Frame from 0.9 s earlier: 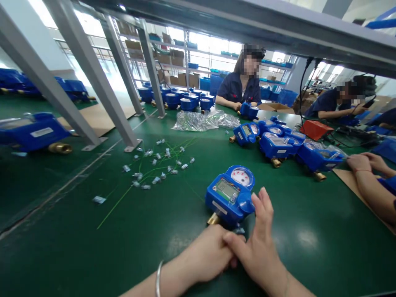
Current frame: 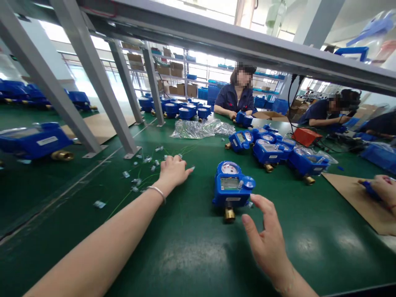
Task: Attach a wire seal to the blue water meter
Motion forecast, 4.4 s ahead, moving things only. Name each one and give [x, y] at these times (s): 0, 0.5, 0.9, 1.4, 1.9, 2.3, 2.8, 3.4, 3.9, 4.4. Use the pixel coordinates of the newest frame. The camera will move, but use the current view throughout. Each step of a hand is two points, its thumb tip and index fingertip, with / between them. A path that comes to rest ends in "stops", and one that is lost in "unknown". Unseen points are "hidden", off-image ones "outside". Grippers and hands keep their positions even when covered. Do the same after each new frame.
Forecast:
blue water meter: [232, 189] [232, 189] [232, 189] [232, 189] [239, 181] [239, 180] [236, 179] stops
clear seal with green wire: [200, 181] [218, 209] [239, 215] [267, 222] [296, 230] [270, 196] [262, 188] [261, 188] stops
left hand: [191, 168]/[185, 167] [206, 204]/[204, 208] [218, 238]/[218, 243] [216, 208]/[221, 180] [248, 206]/[253, 177] [243, 204]/[236, 185] [243, 204]/[242, 205] unknown
right hand: [249, 220]/[253, 201] [227, 248]/[228, 222] [273, 230]/[267, 219] [257, 231]/[252, 223] [284, 220]/[279, 212] [274, 196]/[269, 193] [266, 188]/[264, 189] stops

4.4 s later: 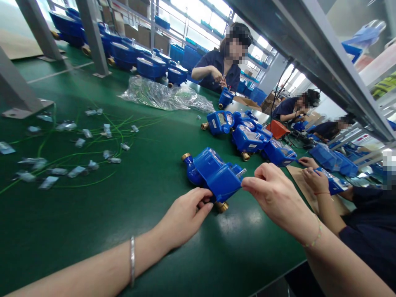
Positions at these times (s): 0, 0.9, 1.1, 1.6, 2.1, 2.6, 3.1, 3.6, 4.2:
clear seal with green wire: [243, 185] [243, 183] [242, 181] [241, 180] [225, 190] [244, 214] [228, 225] [234, 226] [232, 228]
left hand: [211, 205]/[215, 198] [212, 205]/[217, 200] [212, 205]/[217, 201] [212, 205]/[217, 201] [214, 206]/[217, 202] [201, 237]/[198, 251] [223, 238]/[216, 249] [215, 219]/[213, 228] [216, 224]/[212, 231]
right hand: [250, 185]/[245, 188] [248, 185]/[243, 186] [248, 182]/[243, 184] [247, 182]/[242, 183] [235, 192]/[224, 189] [249, 215]/[241, 206] [232, 233]/[229, 221] [239, 225]/[236, 220] [240, 230]/[237, 217]

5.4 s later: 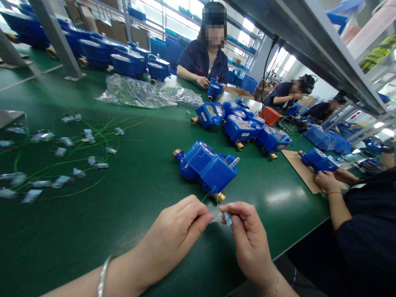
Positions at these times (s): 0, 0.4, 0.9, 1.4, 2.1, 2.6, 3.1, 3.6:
clear seal with green wire: [226, 219] [225, 220] [225, 220] [222, 222] [218, 221] [213, 218] [214, 214] [214, 218]
left hand: [209, 217]/[207, 224] [208, 218]/[206, 225] [208, 218]/[207, 225] [206, 216]/[208, 225] [210, 219]/[210, 225] [217, 226]/[220, 212] [214, 217]/[216, 216] [212, 220]/[214, 222]
right hand: [234, 219]/[229, 209] [233, 219]/[226, 210] [232, 221]/[224, 213] [228, 219]/[223, 215] [225, 229]/[220, 222] [223, 231]/[227, 210] [224, 224]/[218, 215] [220, 227]/[214, 228]

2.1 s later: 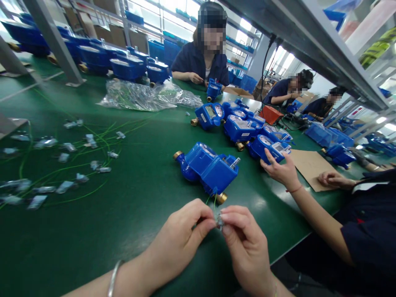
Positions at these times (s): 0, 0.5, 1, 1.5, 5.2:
blue water meter: [208, 169] [208, 169] [208, 169] [208, 169] [204, 158]
left hand: [212, 220]/[212, 227] [219, 228]/[222, 214] [216, 219]/[218, 217] [214, 221]/[216, 223] unknown
right hand: [228, 230]/[222, 223] [225, 232]/[228, 211] [226, 225]/[220, 217] [222, 228]/[216, 229] [223, 155]/[225, 155]

